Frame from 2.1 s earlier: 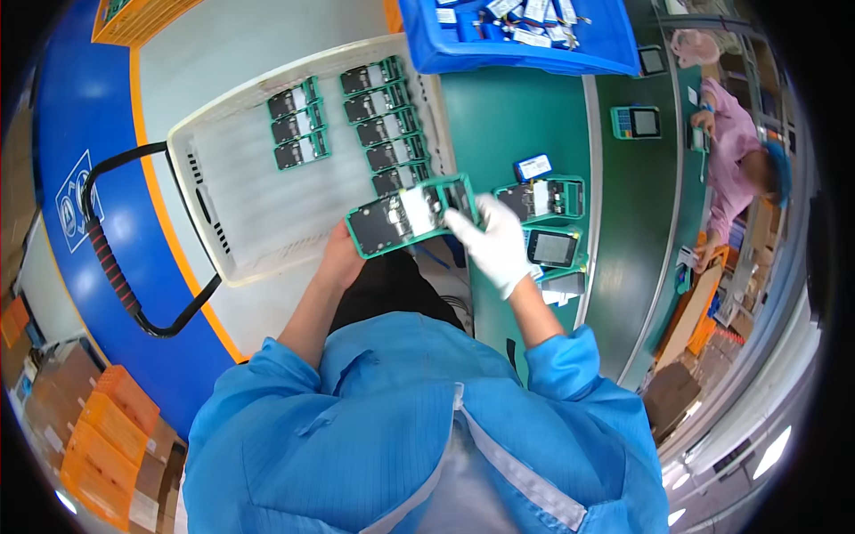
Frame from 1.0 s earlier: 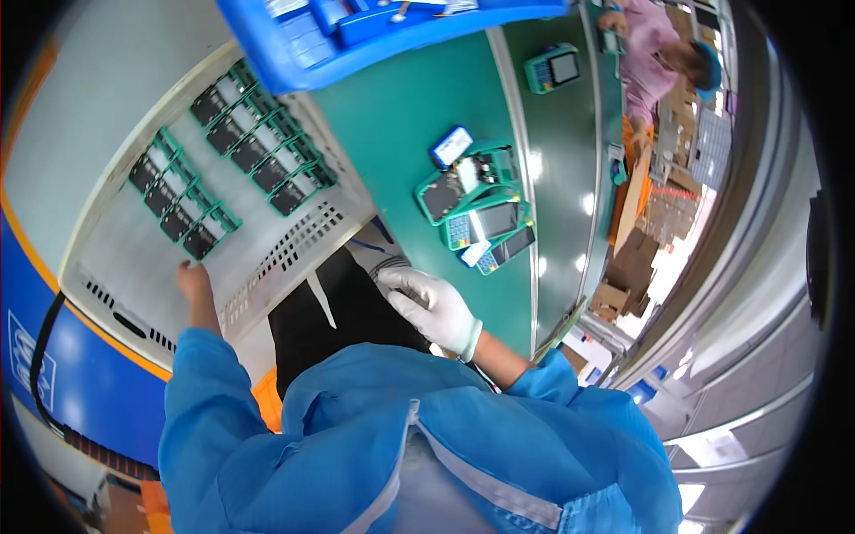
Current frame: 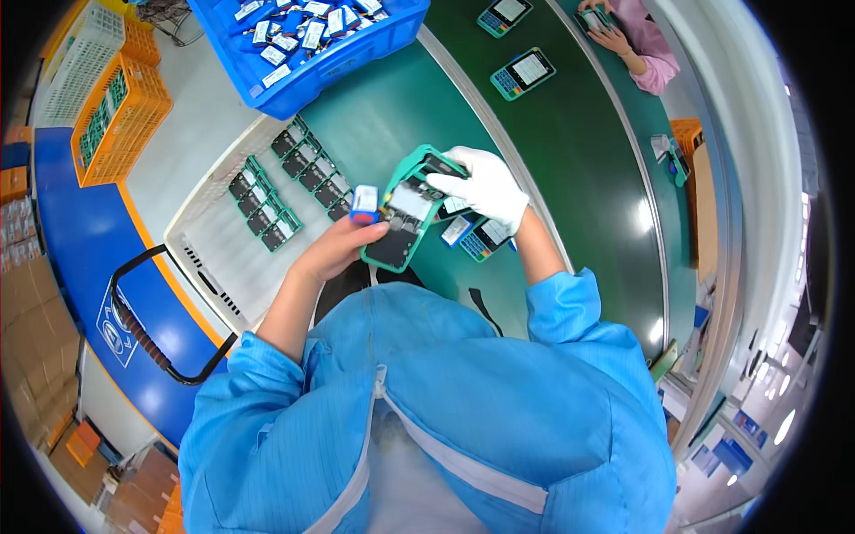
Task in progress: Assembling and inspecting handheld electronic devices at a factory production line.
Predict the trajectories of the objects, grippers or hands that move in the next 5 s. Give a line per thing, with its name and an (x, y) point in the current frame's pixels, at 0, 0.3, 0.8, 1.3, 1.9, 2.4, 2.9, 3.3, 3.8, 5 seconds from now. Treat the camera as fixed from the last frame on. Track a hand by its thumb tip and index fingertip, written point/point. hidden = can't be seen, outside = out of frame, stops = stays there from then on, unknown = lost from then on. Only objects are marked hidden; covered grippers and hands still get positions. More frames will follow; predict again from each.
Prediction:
green handheld terminal: (412, 208) (439, 220) (432, 242) (298, 256) (311, 259) (291, 251) stops
green handheld terminal: (522, 73) (522, 73) (522, 73) (522, 73) (522, 73) (522, 73) (564, 117) (451, 187) (345, 249) (207, 214)
blue battery pack: (365, 204) (405, 187) (451, 190) (399, 23) hidden hidden hidden hidden hidden hidden
blue battery pack: hidden hidden hidden hidden hidden hidden (534, 116) (389, 174) (374, 228) hidden
left hand: (383, 226)/(395, 217) (428, 241)/(431, 198) (425, 235)/(423, 194) (281, 270)/(278, 258) (295, 264)/(291, 265) (284, 288)/(283, 283) (317, 285)/(317, 281) (431, 222)/(424, 192) (344, 251)/(321, 194) (223, 231)/(216, 226)
right hand: (430, 183)/(439, 176) (417, 233)/(429, 172) (428, 213)/(432, 176) (356, 8)/(364, 32) (376, 57)/(362, 46) (558, 136)/(596, 131) (569, 116)/(568, 104) (449, 193)/(483, 142) (346, 213)/(328, 203) (368, 12)/(377, 22)

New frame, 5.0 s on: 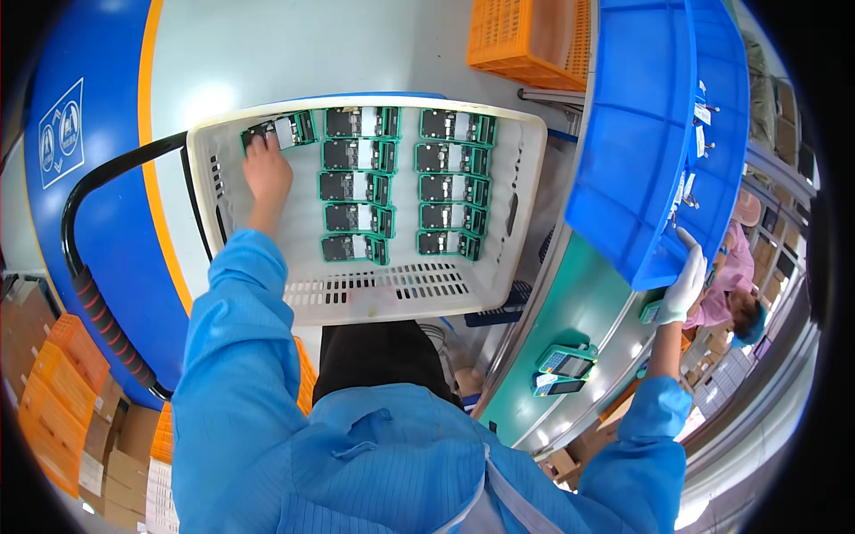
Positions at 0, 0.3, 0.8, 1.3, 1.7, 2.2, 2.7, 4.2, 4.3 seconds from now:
green handheld terminal: (560, 384) (560, 384) (560, 384) (563, 377) (547, 358) (581, 456) (582, 469) (279, 168) (278, 166)
blue battery pack: hidden hidden hidden hidden hidden (592, 445) (598, 467) hidden hidden
left hand: (275, 154)/(266, 138) (280, 156)/(274, 160) (313, 218)/(312, 212) (336, 286)/(333, 278) (447, 359)/(448, 344) (572, 449)/(569, 435) (562, 465)/(589, 448) (271, 176)/(263, 163) (290, 190)/(277, 178)
right hand: (700, 248)/(682, 230) (702, 247)/(684, 229) (673, 234)/(681, 222) (580, 382)/(598, 379) (571, 352)/(590, 347) (599, 479)/(633, 439) (579, 475)/(605, 452) (684, 223)/(678, 214) (686, 224)/(680, 215)

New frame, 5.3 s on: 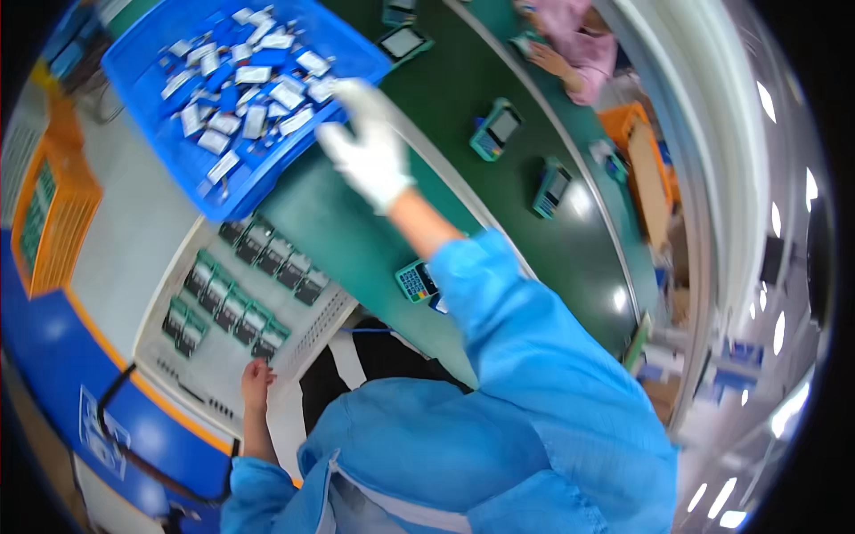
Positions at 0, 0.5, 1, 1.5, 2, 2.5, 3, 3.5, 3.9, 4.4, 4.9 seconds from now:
green handheld terminal: (552, 188) (562, 194) (498, 256) (420, 405) (301, 362) (223, 368) (207, 347) (220, 345) (209, 347) stops
green handheld terminal: (496, 129) (496, 129) (496, 129) (496, 129) (496, 129) (496, 129) (496, 129) (496, 129) (496, 129) (546, 187) (540, 246)
blue battery pack: hidden hidden (443, 249) (440, 359) (435, 209) hidden hidden hidden hidden hidden hidden
left hand: (264, 364)/(265, 360) (313, 400)/(310, 397) (428, 314)/(424, 294) (383, 385)/(389, 338) (288, 365)/(276, 351) (222, 379)/(218, 373) (224, 361)/(211, 360) (232, 353)/(233, 353) (257, 356)/(253, 350) (295, 394)/(294, 390) (423, 331)/(420, 319)
right hand: (339, 126)/(349, 94) (549, 197)/(576, 188) (501, 294)/(474, 235) (378, 383)/(358, 312) (383, 182)/(306, 218) (338, 88)/(339, 84) (353, 76)/(355, 85) (343, 90)/(344, 87) (302, 111)/(305, 100) (525, 185)/(565, 182) (552, 253)/(532, 220)

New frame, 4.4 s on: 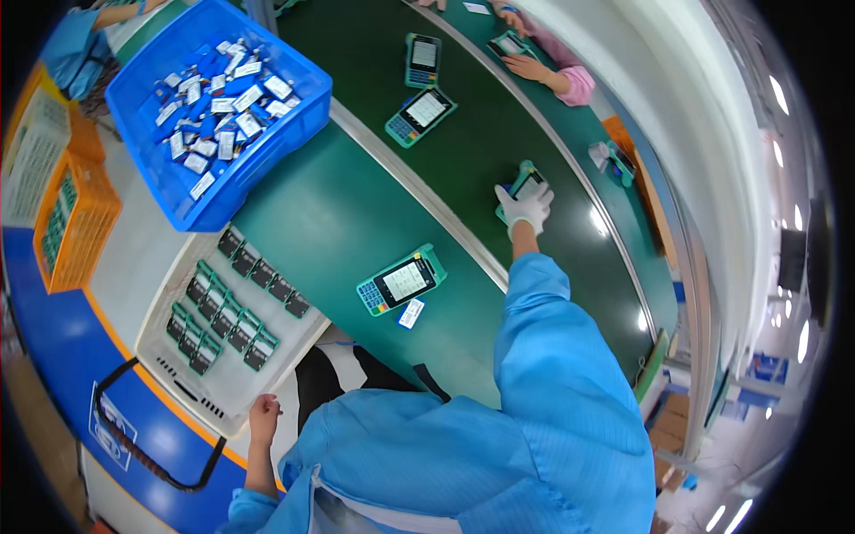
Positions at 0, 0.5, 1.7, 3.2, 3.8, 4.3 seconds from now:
green handheld terminal: (522, 190) (489, 249) (261, 388) (222, 361) (237, 378) (224, 374)
blue battery pack: hidden (438, 234) (274, 374) (229, 158) hidden hidden
left hand: (274, 402)/(274, 399) (367, 341)/(370, 330) (283, 415)/(219, 370) (221, 378)/(214, 356) (237, 383)/(234, 375) (237, 383)/(224, 385)
right hand: (497, 189)/(543, 182) (502, 256)/(478, 221) (254, 403)/(231, 349) (186, 159)/(194, 180) (288, 95)/(299, 101) (290, 91)/(300, 102)

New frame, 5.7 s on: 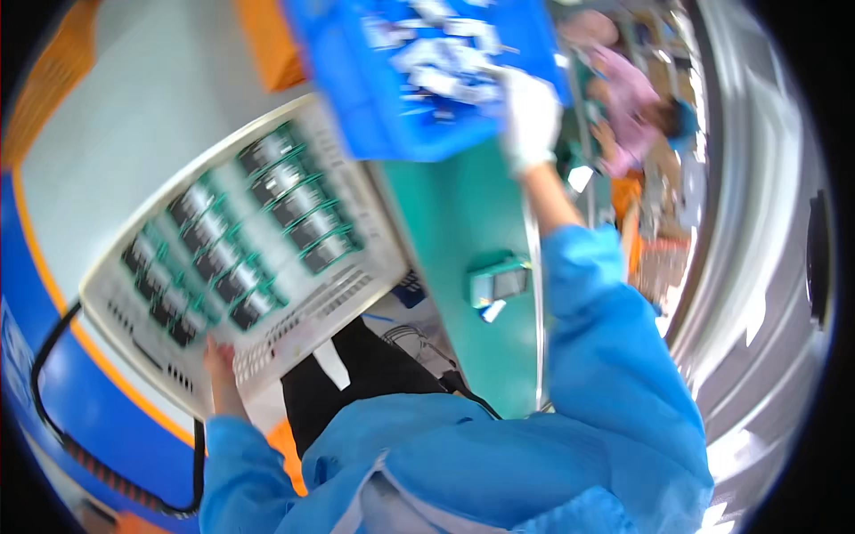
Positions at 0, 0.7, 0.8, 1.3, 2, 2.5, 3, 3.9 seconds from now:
green handheld terminal: hidden (561, 234) (568, 247) (597, 340) (641, 398) (647, 415) (624, 412) (217, 342)
blue battery pack: hidden hidden hidden (570, 348) (613, 415) (610, 436) (616, 407) hidden
left hand: (209, 330)/(218, 332) (283, 380)/(280, 377) (308, 370)/(304, 365) (572, 350)/(566, 328) (587, 424)/(642, 418) (595, 434)/(649, 436) (580, 412)/(603, 382) (210, 349)/(208, 335)
right hand: (508, 87)/(499, 73) (555, 220)/(580, 226) (565, 236)/(587, 240) (617, 361)/(616, 299) (611, 414)/(622, 399) (624, 427)/(636, 410) (616, 409)/(607, 397) (518, 64)/(498, 76)

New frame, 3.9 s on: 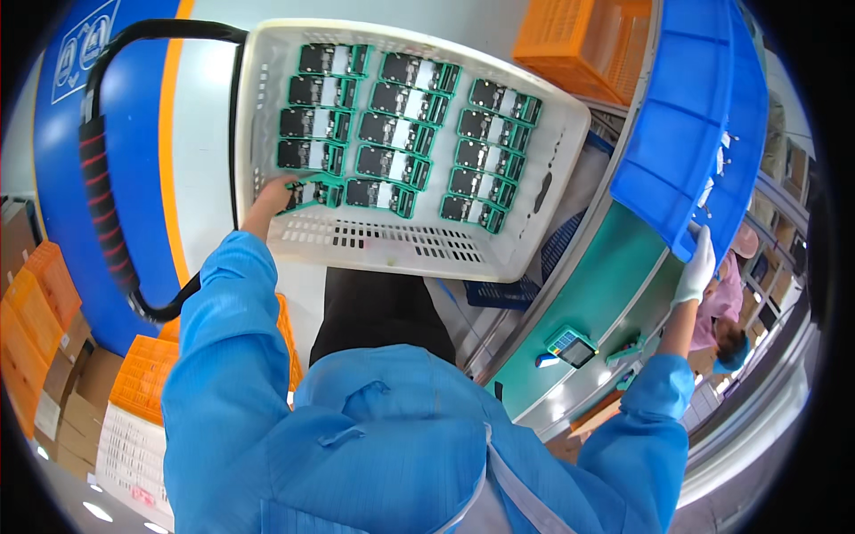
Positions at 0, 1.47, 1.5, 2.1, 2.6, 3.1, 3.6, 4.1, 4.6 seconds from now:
white foam sheet: hidden hidden hidden hidden hidden outside (695, 495) (675, 515) outside
left hand: (293, 192)/(300, 180) (277, 377)/(273, 367) (273, 382)/(269, 372) (246, 440)/(242, 434) (322, 402)/(321, 396) (249, 357)/(248, 346) (316, 353)/(316, 340) (364, 342)/(366, 329) (432, 518)/outside
right hand: (707, 230)/(688, 223) (684, 285)/(693, 247) (662, 281)/(667, 239) (253, 371)/(247, 350) (287, 416)/(275, 392) outside (663, 489)/(686, 480) outside (541, 524)/outside

